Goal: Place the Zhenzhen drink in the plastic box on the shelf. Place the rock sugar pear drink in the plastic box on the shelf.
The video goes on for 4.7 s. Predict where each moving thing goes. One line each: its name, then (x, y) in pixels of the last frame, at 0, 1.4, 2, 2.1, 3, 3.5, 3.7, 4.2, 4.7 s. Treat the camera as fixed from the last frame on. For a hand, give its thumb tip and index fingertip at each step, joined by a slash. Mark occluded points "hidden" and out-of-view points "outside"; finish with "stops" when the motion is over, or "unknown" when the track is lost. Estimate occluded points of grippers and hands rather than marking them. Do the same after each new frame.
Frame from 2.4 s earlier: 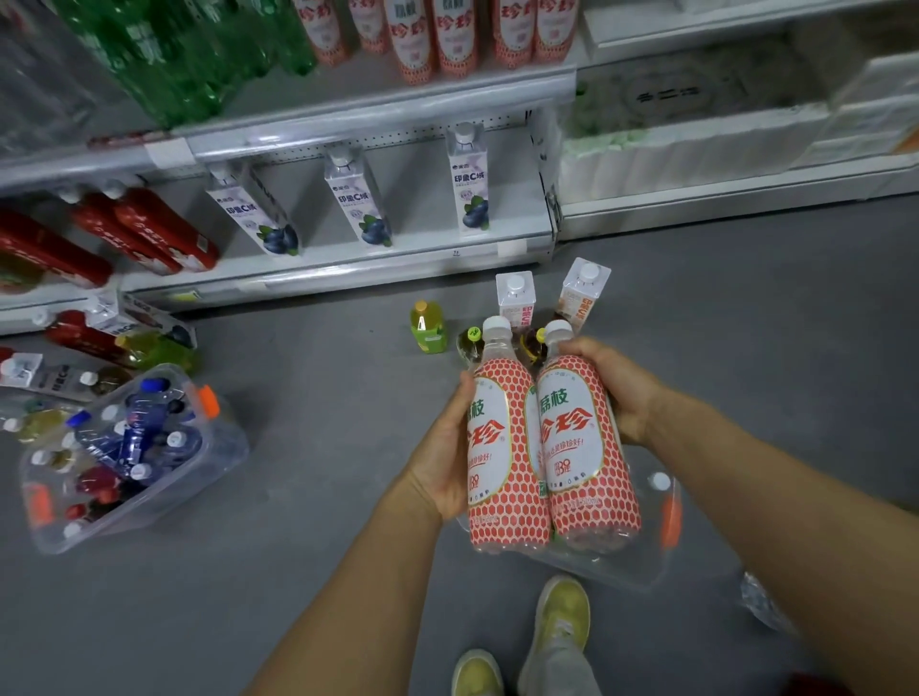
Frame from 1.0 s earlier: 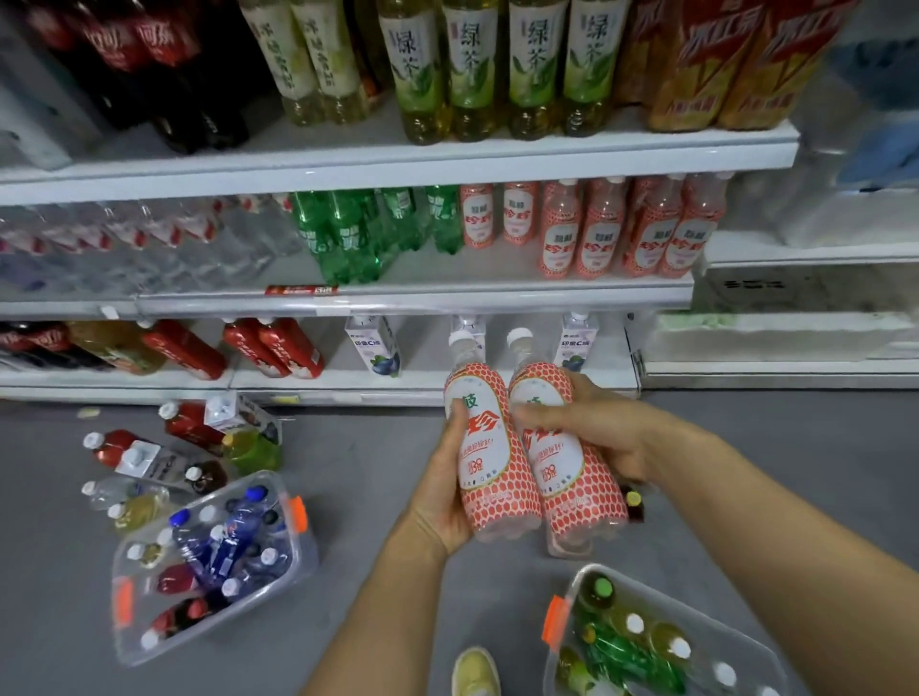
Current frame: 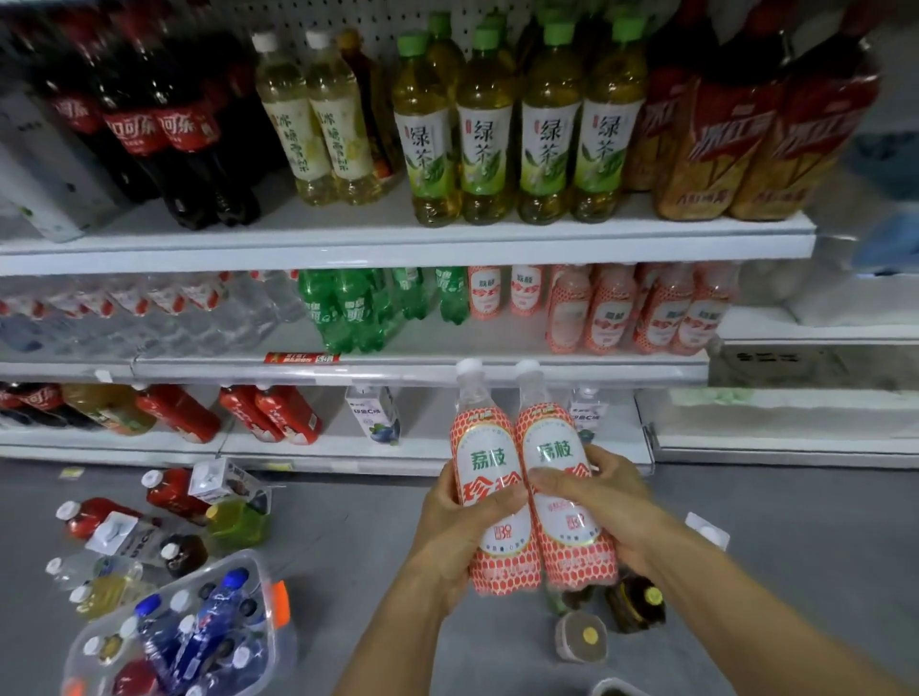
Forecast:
pink Zhenzhen lychee bottle: (492, 488) (482, 310) (485, 305) (484, 305) (485, 302) (473, 297) stops
pink Zhenzhen lychee bottle: (561, 485) (522, 308) (528, 302) (528, 302) (533, 302) (518, 302) stops
left hand: (535, 503)/(503, 464) (499, 328)/(472, 301) (499, 350)/(475, 319) (499, 351)/(475, 319) (505, 349)/(476, 324) (498, 380)/(482, 370) (506, 411)/(498, 403) (558, 542)/(555, 533) (598, 692)/(596, 684)
right hand: (525, 488)/(541, 457) (497, 313)/(523, 292) (495, 341)/(515, 328) (497, 340)/(515, 328) (506, 346)/(527, 340) (539, 387)/(548, 370) (555, 411)/(548, 402) (619, 529)/(610, 532) (668, 676)/(659, 680)

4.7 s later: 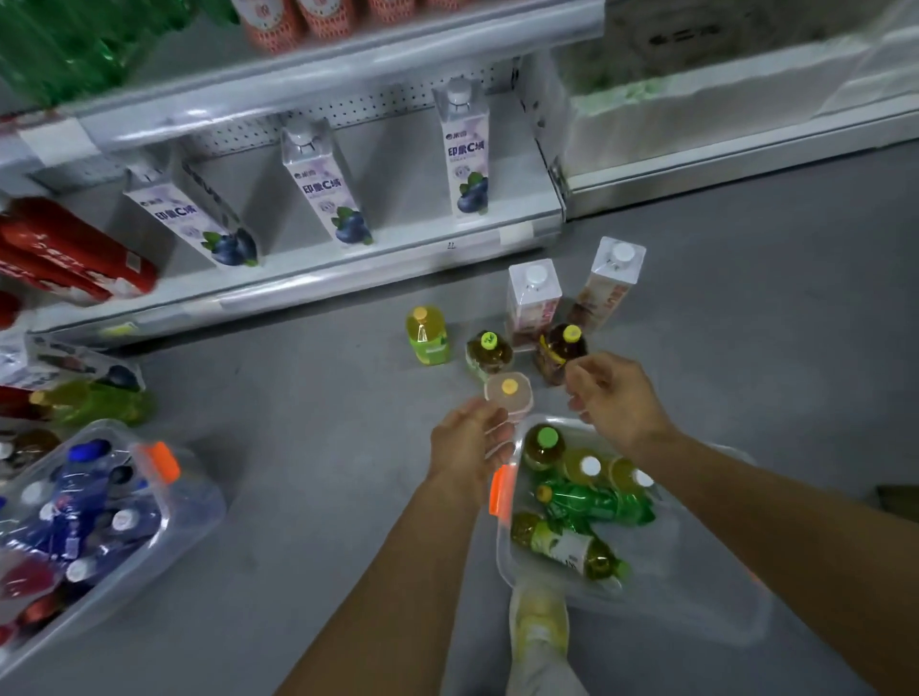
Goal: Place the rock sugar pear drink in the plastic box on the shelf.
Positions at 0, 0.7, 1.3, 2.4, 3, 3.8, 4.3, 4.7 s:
pale yellow rock sugar pear bottle: (582, 468) (582, 468) (582, 468) (583, 468) (583, 465) (599, 493) (610, 543) (616, 572)
pale yellow rock sugar pear bottle: (627, 475) (627, 475) (627, 475) (625, 475) (625, 469) (682, 496) (695, 538) (687, 563)
left hand: (495, 408)/(495, 403) (531, 562)/(536, 561) (577, 578)/(576, 570) (599, 482)/(584, 453) (599, 473)/(587, 455) (598, 448)/(589, 436) (598, 451)/(604, 459) (606, 472)/(634, 505)
right hand: (574, 369)/(564, 376) (644, 541)/(637, 539) (674, 596)/(676, 596) (653, 486)/(642, 463) (642, 474)/(638, 454) (693, 449)/(690, 437) (679, 442)/(665, 458) (662, 467)/(648, 488)

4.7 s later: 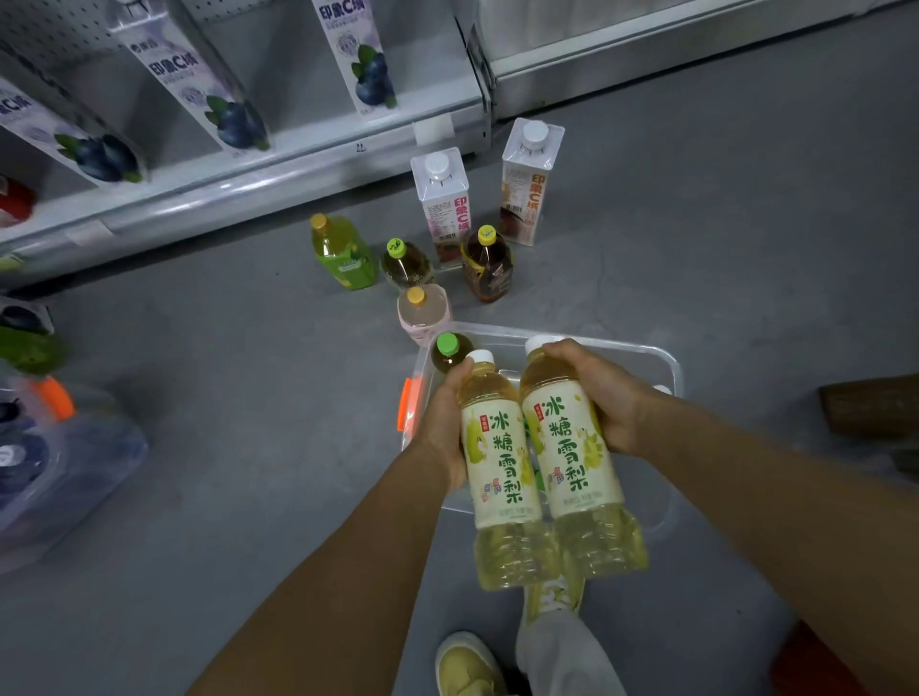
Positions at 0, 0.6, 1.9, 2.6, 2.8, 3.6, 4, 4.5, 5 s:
pale yellow rock sugar pear bottle: (501, 471) (463, 488) hidden hidden hidden hidden hidden hidden hidden
pale yellow rock sugar pear bottle: (574, 456) (542, 465) hidden hidden hidden hidden hidden hidden hidden
left hand: (480, 361)/(510, 395) (453, 385)/(483, 411) unknown
right hand: (538, 350)/(529, 377) (504, 346)/(493, 392) unknown

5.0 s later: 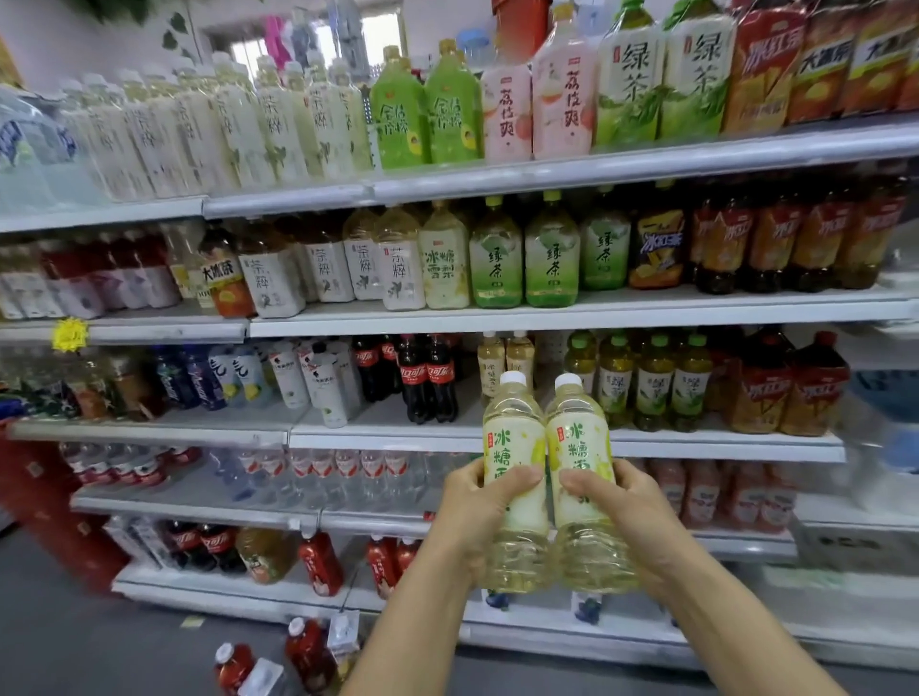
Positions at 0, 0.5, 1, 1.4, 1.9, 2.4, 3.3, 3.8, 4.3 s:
pale yellow rock sugar pear bottle: (514, 482) (561, 477) (535, 468) (492, 414) (482, 379) (482, 374) (483, 381) stops
pale yellow rock sugar pear bottle: (584, 482) (622, 475) (581, 462) (528, 410) (512, 379) (510, 376) (518, 383) stops
left hand: (542, 480)/(532, 471) (588, 479)/(544, 461) (557, 473)/(520, 462) (510, 430)/(485, 417) (503, 394)/(474, 382) (501, 393)/(474, 374) (494, 418)/(480, 396) stops
right hand: (558, 479)/(566, 463) (594, 485)/(604, 465) (556, 466)/(572, 451) (514, 422)/(526, 409) (502, 390)/(516, 384) (499, 394)/(515, 374) (509, 420)/(521, 405) stops

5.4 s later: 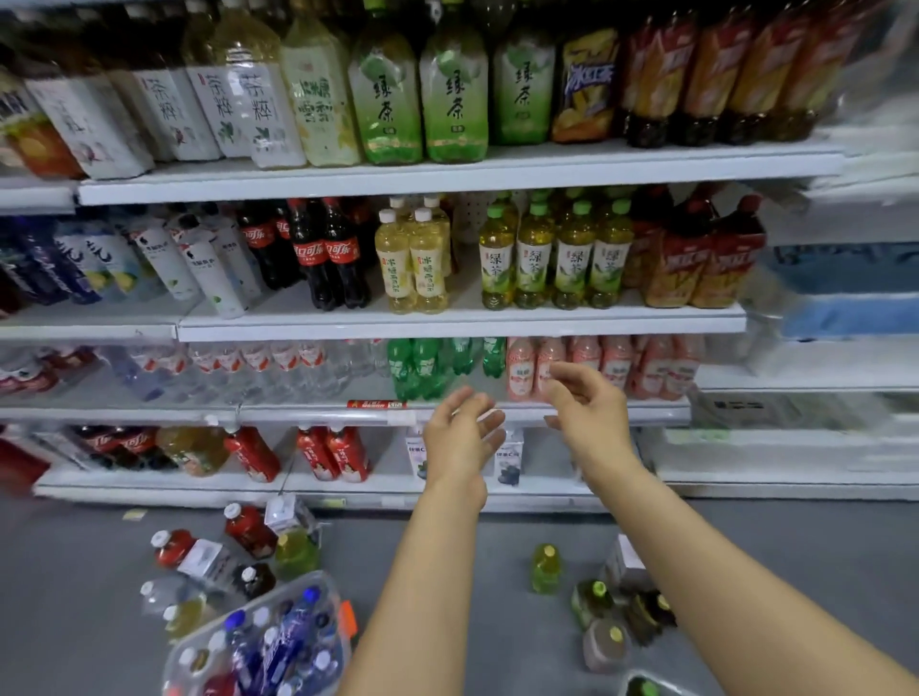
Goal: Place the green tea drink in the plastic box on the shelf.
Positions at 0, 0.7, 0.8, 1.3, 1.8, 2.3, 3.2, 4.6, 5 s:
left hand: (485, 400)/(478, 390) (556, 618)/(543, 594) (570, 685)/(556, 654) outside outside outside outside outside outside
right hand: (548, 381)/(546, 366) (685, 610)/(672, 584) (714, 678)/(704, 650) outside outside outside outside outside outside

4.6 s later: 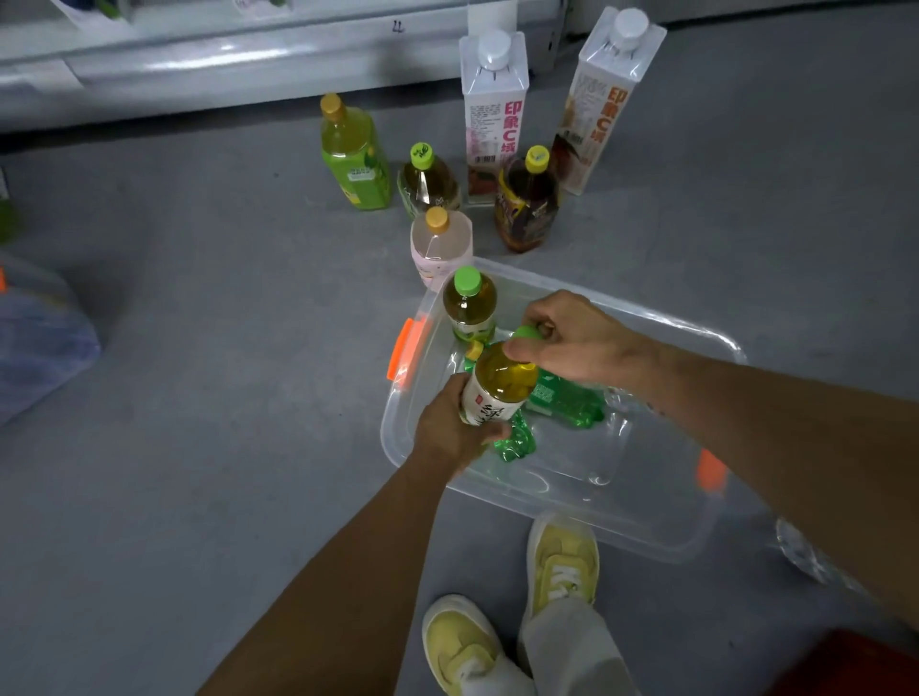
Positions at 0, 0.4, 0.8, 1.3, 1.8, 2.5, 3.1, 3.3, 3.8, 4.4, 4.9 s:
green tea bottle with green cap: (495, 392) (452, 381) (416, 360) (420, 363) (414, 367) (265, 433) hidden hidden hidden hidden hidden
green tea bottle with green cap: (470, 307) (470, 307) (472, 305) (474, 298) (495, 291) (459, 381) hidden hidden hidden hidden hidden
left hand: (511, 431)/(486, 386) (486, 407)/(457, 381) (451, 370)/(425, 371) (454, 372)/(424, 365) (445, 383)/(420, 367) (253, 457)/(319, 392) unknown
right hand: (499, 347)/(525, 348) (490, 316)/(491, 323) (460, 346)/(483, 295) (440, 330)/(484, 290) (473, 310)/(494, 273) (386, 307)/(390, 322) unknown

